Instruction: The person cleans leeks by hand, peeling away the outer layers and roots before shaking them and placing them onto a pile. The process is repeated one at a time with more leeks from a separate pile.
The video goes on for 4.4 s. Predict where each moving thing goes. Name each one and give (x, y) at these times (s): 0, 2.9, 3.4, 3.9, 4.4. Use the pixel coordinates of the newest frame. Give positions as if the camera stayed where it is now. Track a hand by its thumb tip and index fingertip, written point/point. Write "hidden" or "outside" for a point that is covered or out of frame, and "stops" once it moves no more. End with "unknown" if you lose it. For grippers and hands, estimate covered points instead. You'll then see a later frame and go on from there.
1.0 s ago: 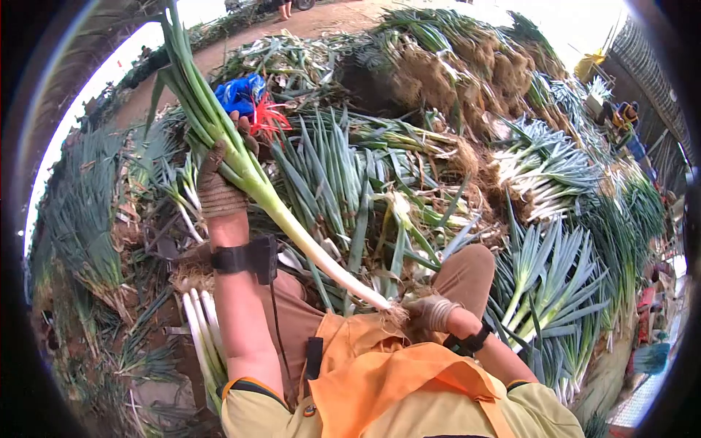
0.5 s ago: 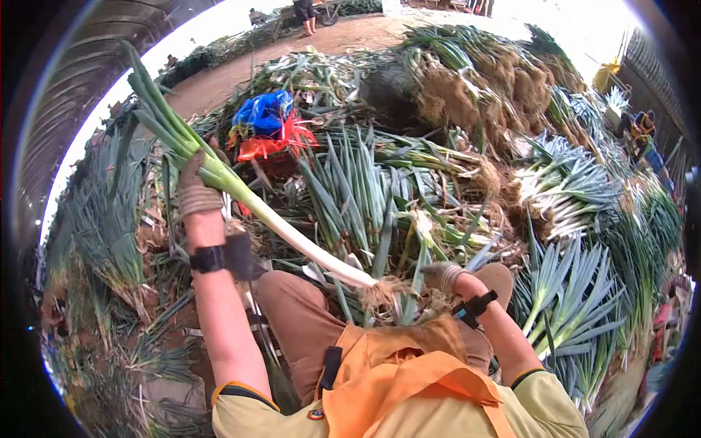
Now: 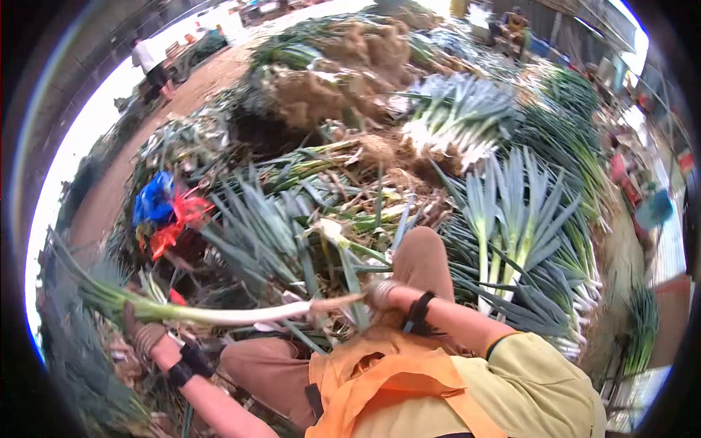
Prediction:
thick leek with curved white stalk: hidden hidden hidden (236, 389) (279, 293)
left hand: (128, 304)/(135, 287) (286, 312)/(285, 307) (326, 311)/(326, 307) (305, 309)/(307, 311) (297, 288)/(297, 292)
right hand: (367, 304)/(361, 298) (339, 352)/(333, 351) (337, 299)/(343, 299) (297, 265)/(300, 267) (326, 334)/(329, 331)

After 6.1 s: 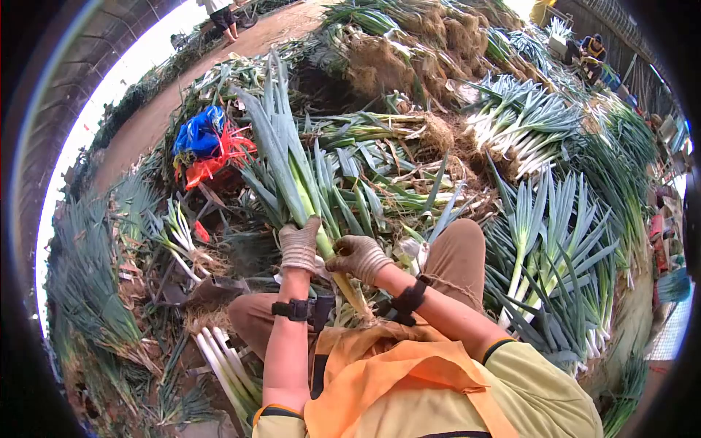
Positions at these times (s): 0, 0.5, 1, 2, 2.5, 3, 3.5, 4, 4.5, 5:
thick leek with curved white stalk: (291, 199) (264, 209) (175, 225) (274, 231) (300, 244) (304, 240) (311, 245) (317, 251) (323, 236) (308, 236)
left hand: (316, 215)/(312, 222) (248, 176)/(257, 177) (141, 187)/(149, 184) (253, 215)/(268, 209) (296, 239)/(306, 234) (310, 255)/(306, 250) (359, 282)/(364, 277) (316, 256)/(312, 249) (365, 336)/(371, 334) (309, 221)/(313, 224)
right hand: (329, 268)/(335, 255) (319, 293)/(319, 287) (363, 262)/(354, 249) (353, 302)/(341, 286) (365, 318)/(358, 310) (370, 299)/(366, 290) (378, 295)/(375, 290) (368, 305)/(367, 303) (372, 283)/(368, 278) (360, 299)/(349, 275)

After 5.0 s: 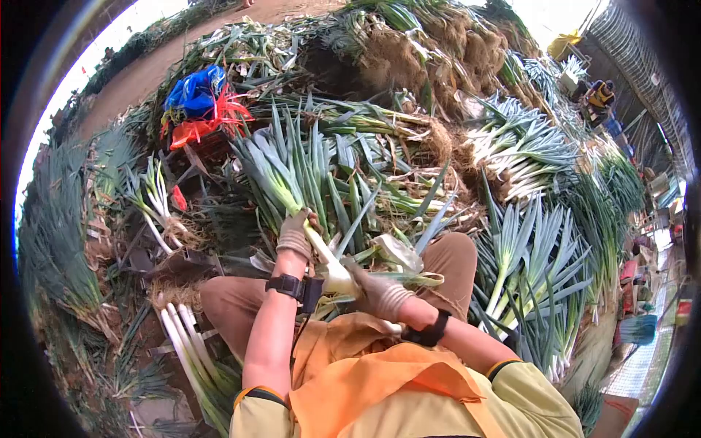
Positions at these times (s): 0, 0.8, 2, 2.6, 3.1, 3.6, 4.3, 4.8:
thick leek with curved white stalk: (303, 224) (190, 166) (201, 207) (325, 232) (538, 125) hidden hidden hidden
left hand: (304, 207)/(308, 211) (172, 128)/(177, 129) (181, 198)/(181, 175) (253, 204)/(253, 181) (373, 215)/(372, 205) (333, 265)/(330, 266) (330, 289)/(328, 291) (314, 257)/(314, 257)
right hand: (353, 301)/(345, 274) (398, 289)/(391, 287) (366, 240)/(366, 212) (361, 255)/(357, 222) (538, 153)/(526, 149) (404, 195)/(400, 196) (333, 260)/(337, 256) (325, 270)/(330, 268)

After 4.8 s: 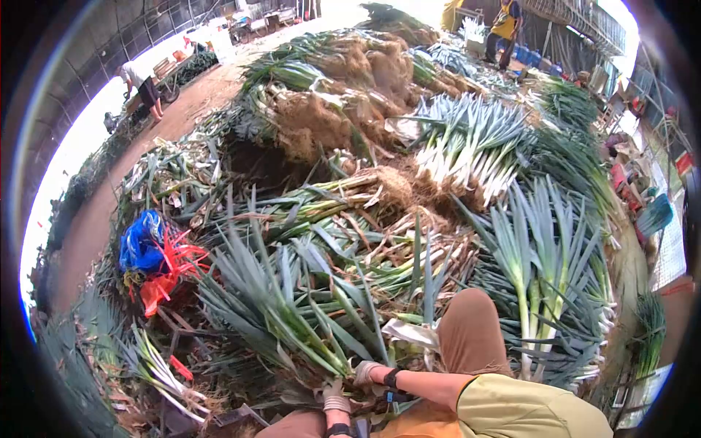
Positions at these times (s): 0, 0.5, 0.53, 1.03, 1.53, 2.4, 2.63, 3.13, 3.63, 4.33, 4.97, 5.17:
slender leek with pale green leaves: (307, 345) (299, 348) (299, 348) (288, 352) (309, 354) (317, 368) (323, 381) (278, 408) (297, 366) (292, 386) outside (227, 432)
leek with fanned blue-green leaves: (326, 350) (257, 277) (256, 275) (350, 290) (363, 308) (356, 301) stops
left hand: (336, 377)/(335, 374) (326, 363)/(332, 354) (321, 359)/(328, 351) (337, 377)/(325, 371) (358, 384)/(361, 391) (339, 386)/(347, 383) (349, 396)/(357, 387) (306, 417)/(309, 399) (334, 388)/(331, 387) (352, 407)/(347, 412) outside/(255, 432) outside/(249, 433)
right hand: (353, 384)/(356, 377) (313, 346)/(314, 333) (323, 353)/(323, 340) (364, 329)/(368, 325) (381, 362)/(384, 357) (371, 408)/(369, 411) (390, 437)/(386, 437) (363, 434)/(359, 423) (367, 424)/(362, 405) (366, 403)/(366, 390) outside (337, 417)/(346, 415)

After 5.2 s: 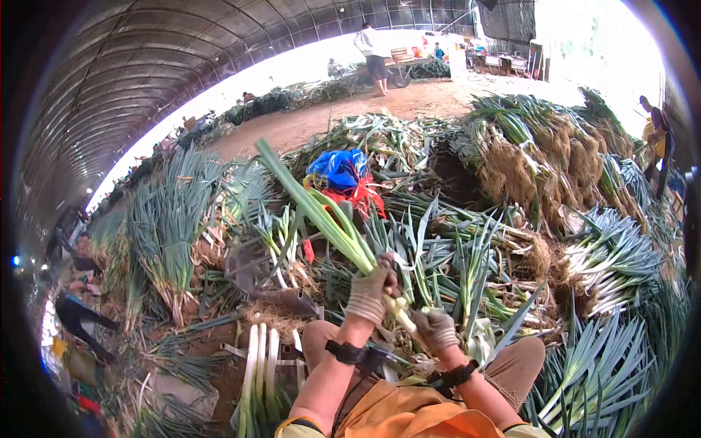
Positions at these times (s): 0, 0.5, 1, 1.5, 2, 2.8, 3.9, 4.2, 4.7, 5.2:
slender leek with pale green leaves: (364, 261) (351, 235) (397, 258) (409, 256) (361, 273) (347, 261) (370, 292) (372, 285) (298, 276) (393, 287)
left hand: (388, 264)/(391, 259) (371, 233)/(369, 233) (406, 292)/(417, 280) (421, 323)/(427, 312) (380, 288)/(392, 272) (373, 273)/(379, 266) (380, 313)/(382, 308) (387, 321)/(392, 309) (318, 292)/(323, 274) (388, 316)/(403, 310)
right hand: (419, 315)/(420, 324) (411, 332)/(414, 308) (417, 342)/(414, 338) (427, 342)/(421, 338) (408, 365)/(405, 350) (434, 347)/(431, 330) (410, 349)/(405, 351) (413, 358)/(413, 359) (458, 358)/(461, 353) (408, 374)/(399, 366)

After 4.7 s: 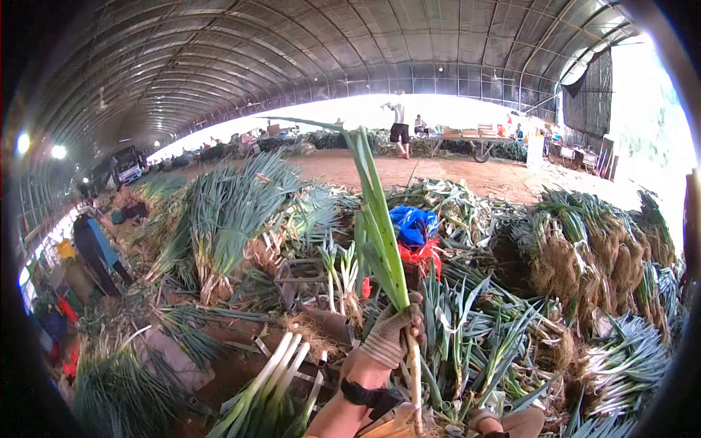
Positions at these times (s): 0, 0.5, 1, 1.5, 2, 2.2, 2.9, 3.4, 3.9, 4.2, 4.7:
slender leek with pale green leaves: (400, 296) (455, 331) (464, 347) (470, 341) (480, 343) (482, 343) (488, 345) (498, 349) (542, 339) (591, 306) (502, 342)
left hand: (414, 312)/(418, 300) (447, 351)/(457, 351) (457, 385)/(464, 378) (455, 381)/(448, 379) (464, 384)/(454, 384) (463, 394)/(458, 387) (458, 400)/(453, 394) (442, 403)/(446, 401) (437, 425)/(444, 422) (432, 406)/(437, 399) (465, 413)/(469, 414)
right hand: (467, 419)/(471, 416) (440, 408)/(432, 401) (484, 376)/(473, 368) (460, 355)/(458, 355) (469, 355)/(469, 356) (471, 355)/(470, 356) (475, 356)/(474, 359) (486, 359)/(484, 361) (541, 336)/(537, 341) (594, 297)/(592, 302) (494, 349)/(492, 349)

